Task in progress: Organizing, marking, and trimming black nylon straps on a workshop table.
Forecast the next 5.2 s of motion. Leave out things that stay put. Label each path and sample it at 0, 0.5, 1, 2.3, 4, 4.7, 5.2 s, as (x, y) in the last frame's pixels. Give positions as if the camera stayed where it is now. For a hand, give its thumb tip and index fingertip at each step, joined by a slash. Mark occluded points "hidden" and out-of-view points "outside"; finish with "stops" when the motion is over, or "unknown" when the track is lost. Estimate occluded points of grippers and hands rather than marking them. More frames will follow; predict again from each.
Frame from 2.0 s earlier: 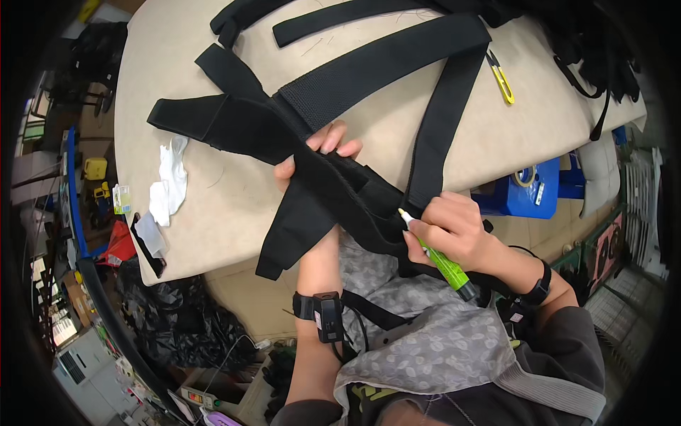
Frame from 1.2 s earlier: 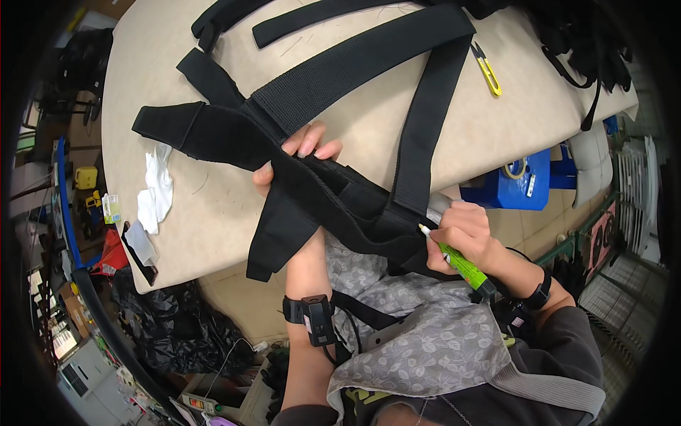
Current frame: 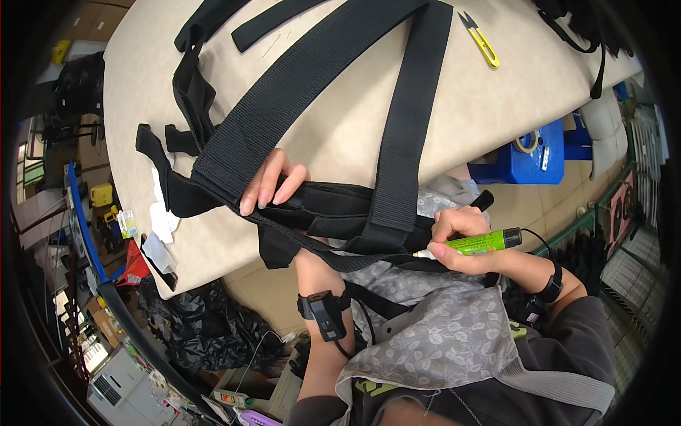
black nylon strap harness: (314, 213) (323, 206) (308, 212) (304, 220) (315, 200) (317, 187) (322, 106)
green marker pen: (473, 245) (478, 242) (457, 122) (216, 119) (526, 148) (523, 141) (540, 150)
left hand: (229, 182)/(243, 208) (246, 190)/(256, 194) (266, 224)/(270, 230) (271, 225)/(276, 227) (216, 197)/(231, 165) (215, 161)/(238, 133) (280, 33)/(307, 36)
right hand: (426, 250)/(443, 244) (437, 247)/(450, 244) (440, 141)/(420, 109) (162, 148)/(187, 152) (535, 151)/(529, 148) (532, 140)/(523, 142) (571, 131)/(570, 107)

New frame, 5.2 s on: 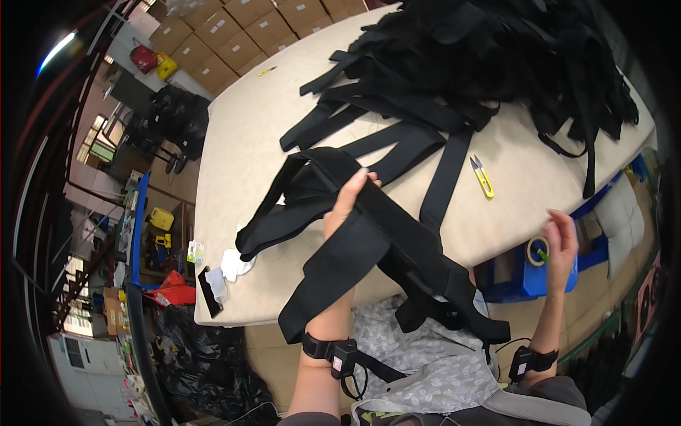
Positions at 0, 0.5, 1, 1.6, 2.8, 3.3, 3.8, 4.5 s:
black nylon strap harness: (372, 218) (332, 195) (352, 199) (402, 192) (377, 221) (360, 221) (347, 236) (340, 239)
left hand: (358, 173)/(371, 177) (379, 183)/(388, 173) (338, 241)/(308, 156) (368, 242)/(355, 196) (436, 284)/(425, 251) (393, 268)/(391, 240) (369, 264)/(375, 239) (382, 313)/(388, 273)
right hand: (545, 232)/(549, 213) (379, 230)/(387, 156) (405, 222)/(398, 136) (429, 216)/(454, 128) (366, 178)/(402, 120) (384, 247)/(394, 168) (417, 293)/(408, 240) (401, 203)/(381, 157)

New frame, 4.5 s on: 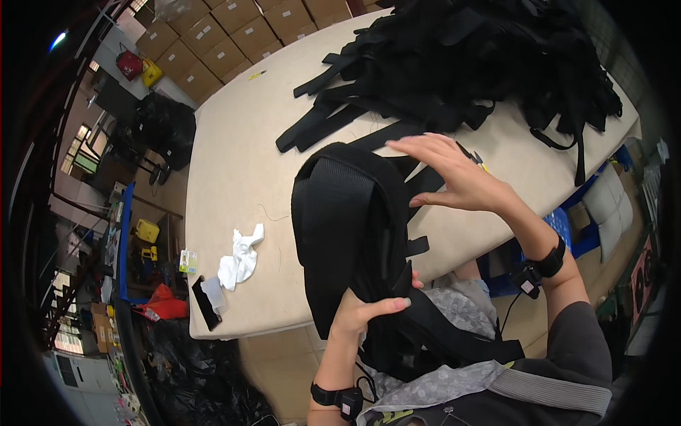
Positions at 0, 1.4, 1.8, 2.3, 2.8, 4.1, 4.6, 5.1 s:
black nylon strap harness: (356, 234) (289, 266) (287, 281) (316, 282) (335, 249) (418, 103) (410, 159) (432, 152)
left hand: (406, 304)/(406, 265) (307, 296)/(289, 242) (307, 320)/(296, 243) (367, 314)/(346, 242) (245, 244)/(246, 201) (293, 185)/(289, 153) (391, 241)/(387, 204) (379, 246)/(346, 215)
right hand: (414, 195)/(395, 150) (382, 350)/(345, 295) (389, 335)/(361, 270) (382, 321)/(368, 290) (417, 296)/(372, 291) (473, 172)/(408, 173) (464, 191)/(411, 193) (471, 191)/(439, 167)

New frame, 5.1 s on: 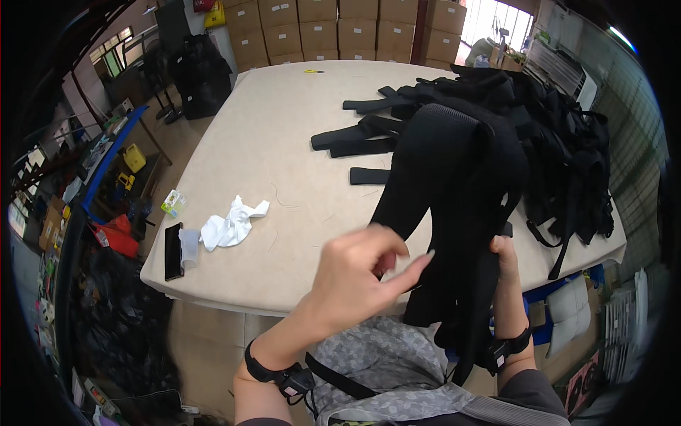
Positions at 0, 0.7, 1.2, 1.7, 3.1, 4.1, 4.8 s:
black nylon strap harness: (463, 202) (428, 195) (349, 197) (368, 174) (402, 273) (370, 246) (354, 231)
left hand: (405, 257)/(390, 220) (428, 275)/(395, 190) (374, 272)/(379, 186) (391, 202)/(370, 145) (405, 298)/(398, 273) (359, 313)/(357, 232) (388, 254)/(354, 217)
right hand: (484, 242)/(460, 217) (443, 244)/(454, 168) (390, 254)/(399, 187) (437, 281)/(445, 268) (441, 214)/(441, 208) (437, 232)/(430, 228) (424, 258)/(419, 261)

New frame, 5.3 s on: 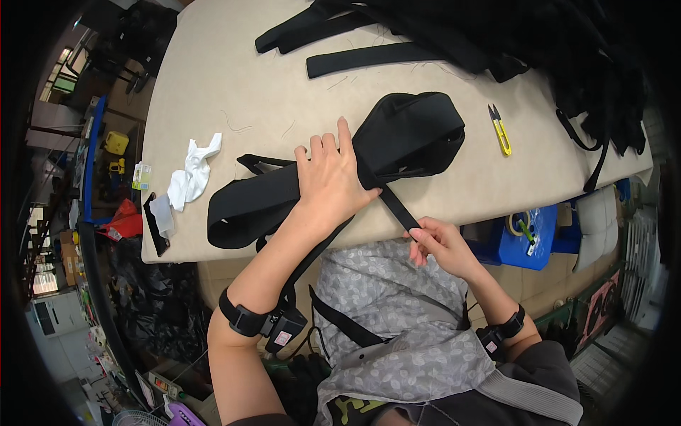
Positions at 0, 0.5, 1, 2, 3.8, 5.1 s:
black nylon strap harness: (356, 165) (356, 175) (347, 181) (346, 152) outside hidden
crumpled white cloth: (193, 174) (193, 174) (193, 174) (193, 174) (193, 174) (281, 24)
left hand: (370, 196)/(338, 131) (357, 200)/(331, 143) (368, 187)/(335, 153) (369, 195)/(324, 142) (235, 420)/outside (211, 280)/(197, 277)
right hand: (414, 229)/(408, 240) (410, 255)/(419, 269) (369, 139)/(365, 135) (327, 104)/(329, 83) (346, 222)/(337, 211) (278, 44)/(262, 27)

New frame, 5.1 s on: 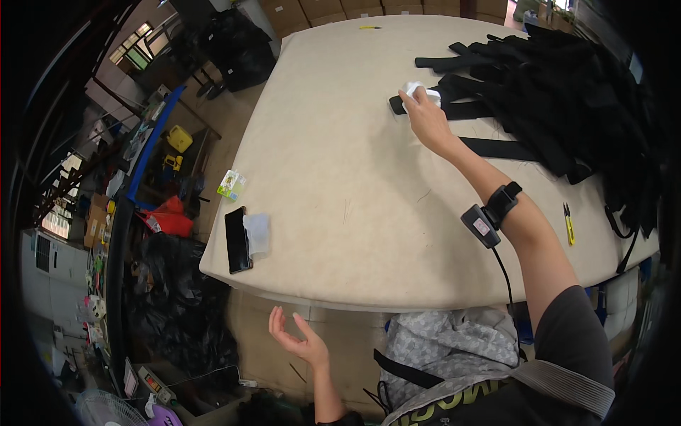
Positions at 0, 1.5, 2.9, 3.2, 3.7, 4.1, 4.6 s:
crumpled white cloth: (421, 96) (364, 329) (375, 130) (372, 134) (371, 135) (296, 161) (312, 156)
black nylon strap harness: hidden hidden hidden hidden (606, 70) hidden (525, 45)
left hand: (295, 316)/(279, 309) (241, 243)/(220, 236) (311, 241)/(287, 224) (316, 247)/(291, 232) (379, 169)/(382, 148) (296, 177)/(291, 164) (370, 151)/(380, 140)
right hand: (413, 113)/(403, 92) (385, 307)/(366, 310) (383, 103)/(374, 83) (589, 68)/(594, 44) (611, 81)/(611, 64) unknown

